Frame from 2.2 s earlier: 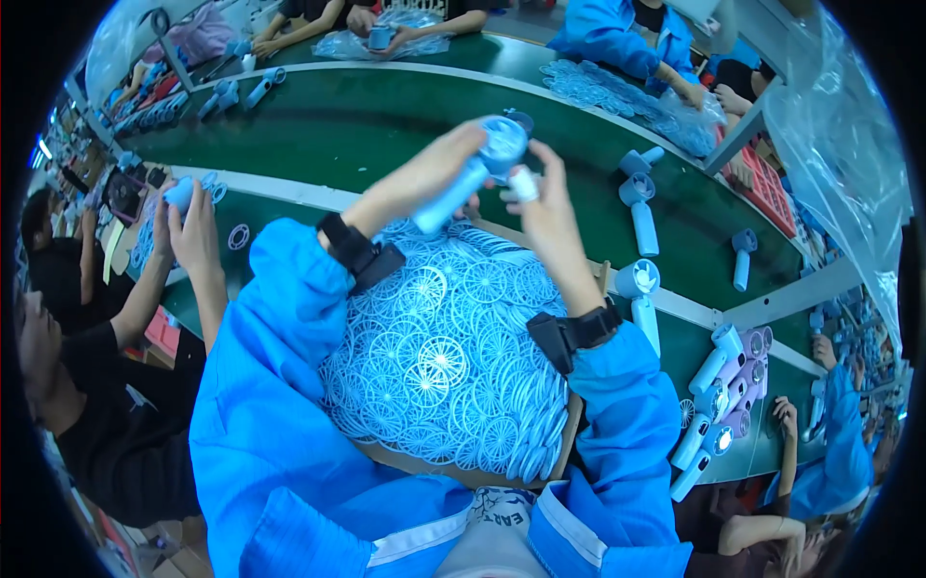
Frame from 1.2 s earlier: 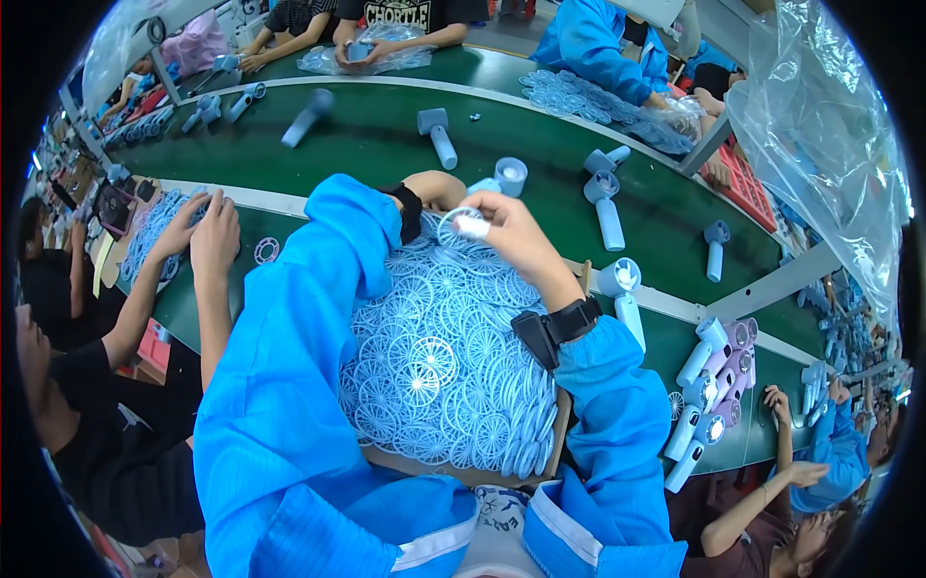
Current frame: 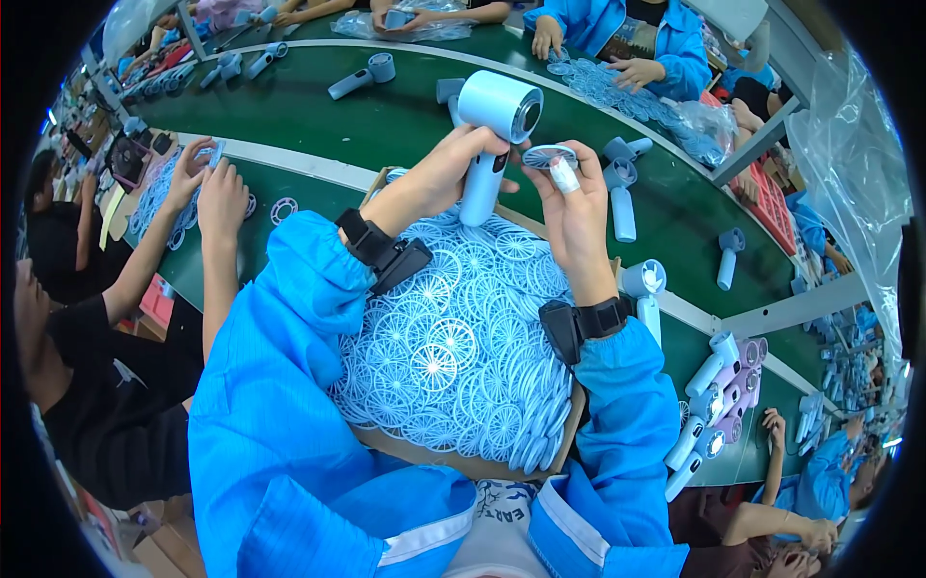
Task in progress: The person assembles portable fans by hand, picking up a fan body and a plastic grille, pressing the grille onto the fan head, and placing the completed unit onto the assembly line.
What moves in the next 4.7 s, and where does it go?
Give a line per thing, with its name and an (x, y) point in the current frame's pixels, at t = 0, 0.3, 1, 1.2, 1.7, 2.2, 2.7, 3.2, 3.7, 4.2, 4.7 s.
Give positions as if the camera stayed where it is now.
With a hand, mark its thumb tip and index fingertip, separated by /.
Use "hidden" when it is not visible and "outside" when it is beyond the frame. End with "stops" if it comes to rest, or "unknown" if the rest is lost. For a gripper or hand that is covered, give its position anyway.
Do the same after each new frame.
light blue handheld fan: (492, 139) (493, 137) (502, 143) (506, 143) (539, 178) (537, 172) (530, 174) (517, 171) (460, 136) (399, 119) (399, 119)
light blue handheld fan: (729, 256) (729, 256) (729, 256) (729, 256) (729, 256) (729, 256) (729, 256) (729, 256) (729, 256) (687, 217) (440, 113)
round blue spoked grille: (550, 156) (548, 157) (551, 177) (556, 162) (558, 156) (557, 155) (547, 144) (539, 160) (431, 138) (442, 140) hidden
left hand: (508, 144)/(516, 139) (533, 162)/(525, 138) (534, 168)/(528, 142) (530, 146)/(524, 123) (539, 191)/(549, 115) (535, 191)/(549, 117) (536, 171)/(541, 118) (524, 155)/(540, 128) (478, 141)/(479, 129) (509, 162)/(521, 160) (508, 149)/(497, 138)
right hand: (558, 160)/(558, 141) (554, 163)/(551, 144) (581, 179)/(537, 151) (564, 175)/(551, 144) (545, 180)/(561, 150) (542, 179)/(560, 150) (540, 161)/(555, 121) (553, 154)/(551, 130) (666, 172)/(655, 163) (675, 211)/(684, 198) (495, 249)/(483, 213)

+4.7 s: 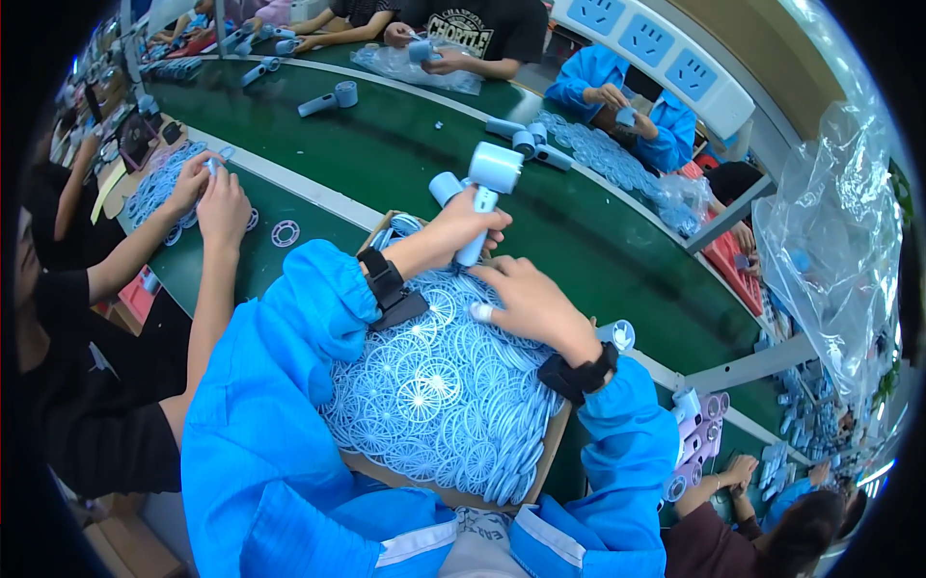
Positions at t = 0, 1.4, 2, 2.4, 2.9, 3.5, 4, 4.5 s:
light blue handheld fan: (486, 197) (511, 218) (511, 215) (511, 216) (511, 214) (507, 216) (517, 237) (512, 235)
left hand: (509, 212)/(498, 199) (521, 224)/(484, 134) (522, 220)/(478, 132) (520, 222)/(479, 133) (521, 219)/(478, 135) (515, 223)/(488, 152) (513, 251)/(519, 178) (507, 252)/(521, 182)
right hand: (486, 303)/(478, 269) (537, 234)/(555, 216) (525, 242)/(536, 213) (521, 247)/(532, 212) (521, 247)/(528, 212) (527, 242)/(547, 208) (521, 246)/(537, 212) (521, 246)/(535, 214)

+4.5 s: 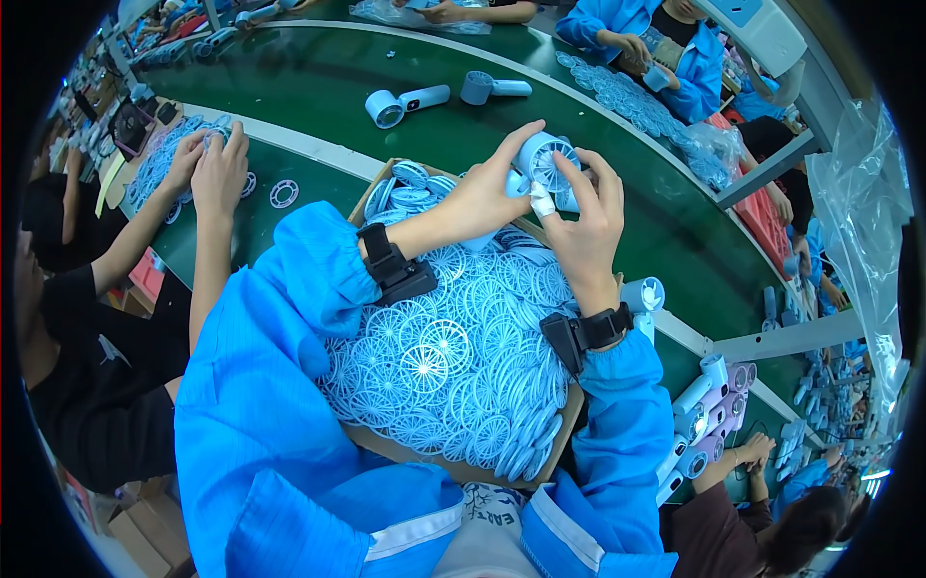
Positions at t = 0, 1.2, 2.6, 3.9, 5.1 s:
light blue handheld fan: (524, 179) (518, 180) (498, 148) (497, 153) (501, 162)
round blue spoked grille: (557, 166) (542, 153) (554, 166) (540, 170) (542, 173)
left hand: (527, 201)/(541, 124) (539, 197)/(532, 122) (535, 175)/(483, 78) (532, 165)/(483, 84) (531, 172)/(496, 98)
right hand: (542, 194)/(557, 158) (546, 179)/(542, 141) (550, 178)/(568, 154) (520, 194)/(546, 153) (528, 198)/(545, 161)

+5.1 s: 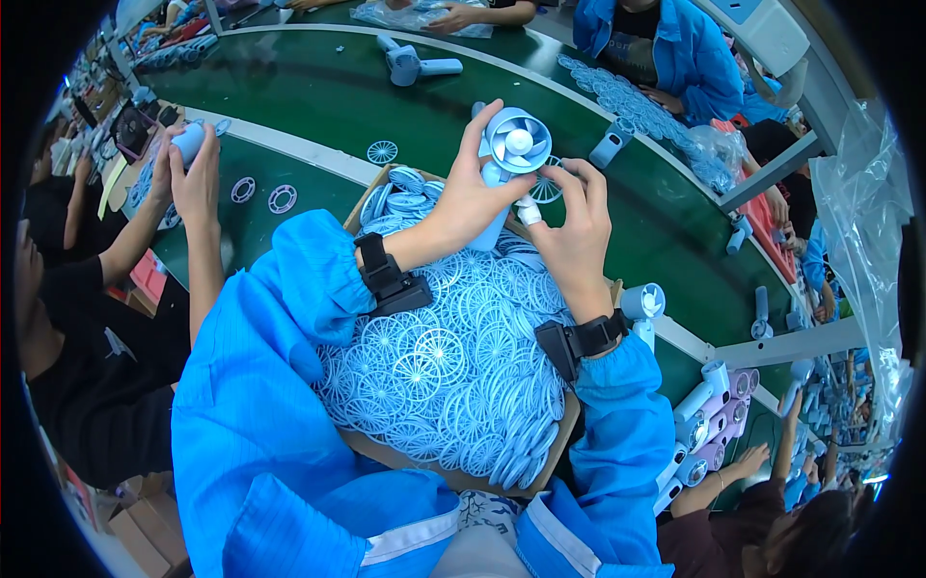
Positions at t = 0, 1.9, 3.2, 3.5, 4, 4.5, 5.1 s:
round blue spoked grille: (546, 182) (542, 185) (542, 183) (541, 183) (561, 179) (564, 177) (562, 170)
left hand: (534, 182)/(498, 105) (531, 187)/(503, 111) (525, 182)/(495, 109) (526, 183)/(489, 108) (541, 187)/(488, 89) (543, 191)/(499, 89) (532, 172)/(492, 104)
right hand: (531, 206)/(548, 170) (524, 208)/(542, 177) (522, 208)/(541, 173) (537, 194)/(550, 168) (554, 185)/(564, 164) (559, 194)/(571, 170) (545, 195)/(569, 154)

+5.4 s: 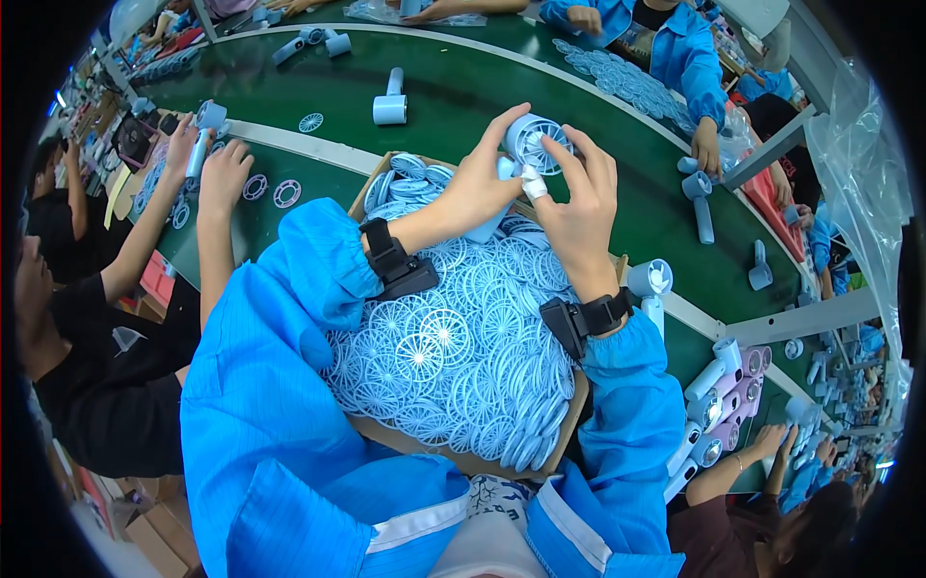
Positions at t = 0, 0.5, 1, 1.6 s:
light blue handheld fan: (514, 169) (516, 174) (517, 177) (523, 185)
left hand: (529, 176)/(527, 106) (532, 187)/(531, 114) (542, 178)/(533, 121) (539, 164)/(553, 133)
right hand: (537, 175)/(549, 139) (533, 174)/(541, 142) (539, 162)/(540, 130) (589, 152)/(567, 141)

